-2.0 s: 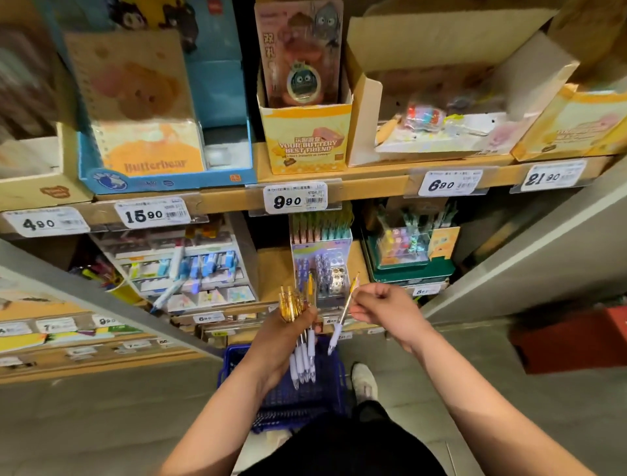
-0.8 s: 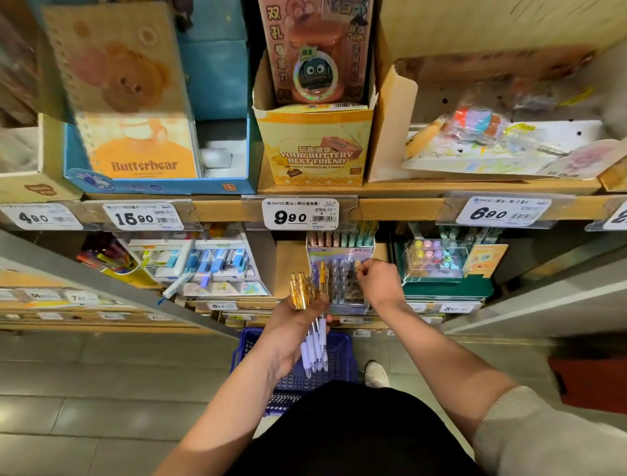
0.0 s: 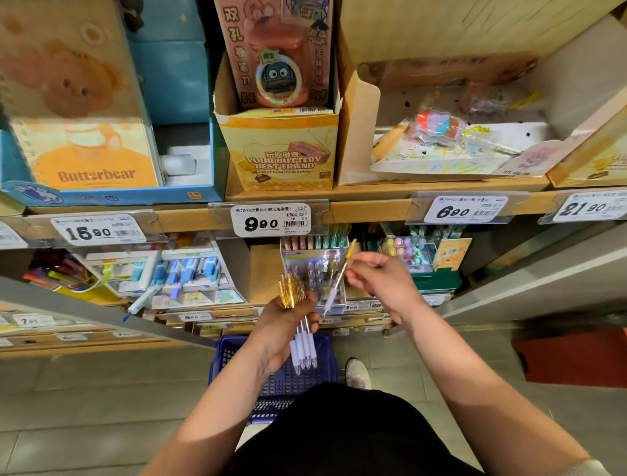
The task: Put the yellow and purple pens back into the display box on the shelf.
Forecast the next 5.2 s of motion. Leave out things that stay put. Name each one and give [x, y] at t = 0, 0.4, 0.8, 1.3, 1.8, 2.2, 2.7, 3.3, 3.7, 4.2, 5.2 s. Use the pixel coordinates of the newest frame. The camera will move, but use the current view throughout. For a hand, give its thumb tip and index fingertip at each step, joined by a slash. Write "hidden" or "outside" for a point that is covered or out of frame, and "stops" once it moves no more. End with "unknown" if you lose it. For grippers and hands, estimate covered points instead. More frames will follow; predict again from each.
bunch of yellow and purple pens: [298, 324] [292, 322] [290, 323] [290, 323] [291, 322] [288, 325] [285, 325] [284, 325] [285, 318] [292, 324] [285, 324]
yellow and purple pen: [340, 277] [350, 261] [340, 272] hidden hidden hidden hidden hidden hidden hidden hidden
yellow and purple pen: hidden hidden hidden hidden [321, 298] [349, 264] [338, 271] [335, 273] hidden hidden hidden
yellow and purple pen: hidden hidden hidden hidden hidden hidden hidden hidden hidden [353, 273] [340, 277]
left hand: [318, 298]/[315, 298] [309, 301]/[306, 298] [306, 302]/[303, 300] [307, 299]/[302, 297] [309, 294]/[305, 296] [300, 303]/[303, 304] [296, 304]/[299, 302] [295, 301]/[298, 301] [299, 297]/[299, 295] [307, 300]/[306, 297] [299, 305]/[298, 301]
right hand: [351, 267]/[348, 262] [354, 260]/[355, 255] [345, 271]/[346, 268] [323, 280]/[328, 289] [325, 272]/[323, 269] [355, 259]/[357, 255] [344, 270]/[348, 264] [336, 278]/[340, 283] [310, 278]/[314, 287] [361, 263]/[362, 258] [342, 283]/[344, 283]

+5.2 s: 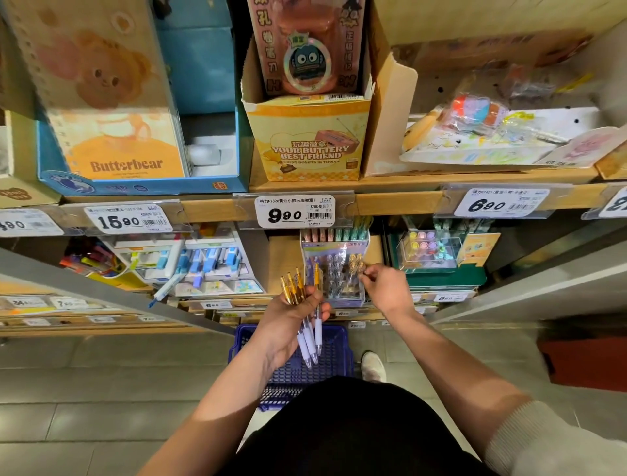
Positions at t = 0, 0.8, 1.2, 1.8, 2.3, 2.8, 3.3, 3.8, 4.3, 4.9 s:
bunch of yellow and purple pens: [305, 316] [304, 316] [306, 317] [307, 318] [308, 319] [316, 325] [312, 318] [312, 320] [312, 322] hidden
yellow and purple pen: hidden hidden hidden hidden hidden [329, 313] [364, 272] [370, 270] [362, 279] hidden
left hand: [319, 297]/[317, 293] [317, 290]/[323, 292] [313, 294]/[323, 293] [322, 294]/[321, 292] [316, 297]/[326, 294] [336, 302]/[334, 301] [318, 287]/[330, 297] [309, 294]/[330, 296] [320, 293]/[325, 293] [339, 308]/[344, 305]
right hand: [362, 276]/[364, 276] [378, 259]/[374, 256] [374, 269]/[377, 266] [358, 279]/[357, 278] [357, 281]/[357, 284] [330, 274]/[335, 285] [380, 255]/[376, 255] [380, 269]/[382, 262] [370, 281]/[367, 276] [342, 284]/[341, 283]

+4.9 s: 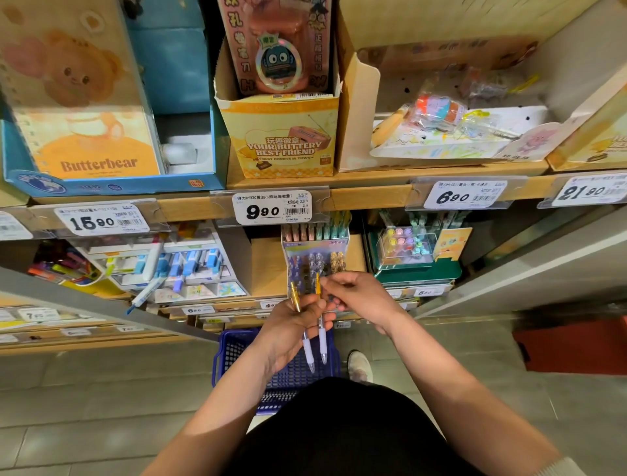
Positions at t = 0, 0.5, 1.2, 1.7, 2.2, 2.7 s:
yellow and purple pen: [320, 318] [353, 274] [341, 280] hidden hidden hidden
yellow and purple pen: [303, 327] [302, 332] [299, 318] [314, 314] [344, 296] [351, 277]
left hand: [322, 304]/[327, 301] [313, 303]/[319, 310] [292, 298]/[316, 296] [317, 309]/[318, 297] [325, 303]/[325, 293] [308, 300]/[310, 294]
right hand: [323, 281]/[323, 281] [367, 263]/[369, 258] [342, 286]/[342, 278] [338, 288]/[342, 285] [356, 279]/[359, 274] [356, 280]/[357, 274]

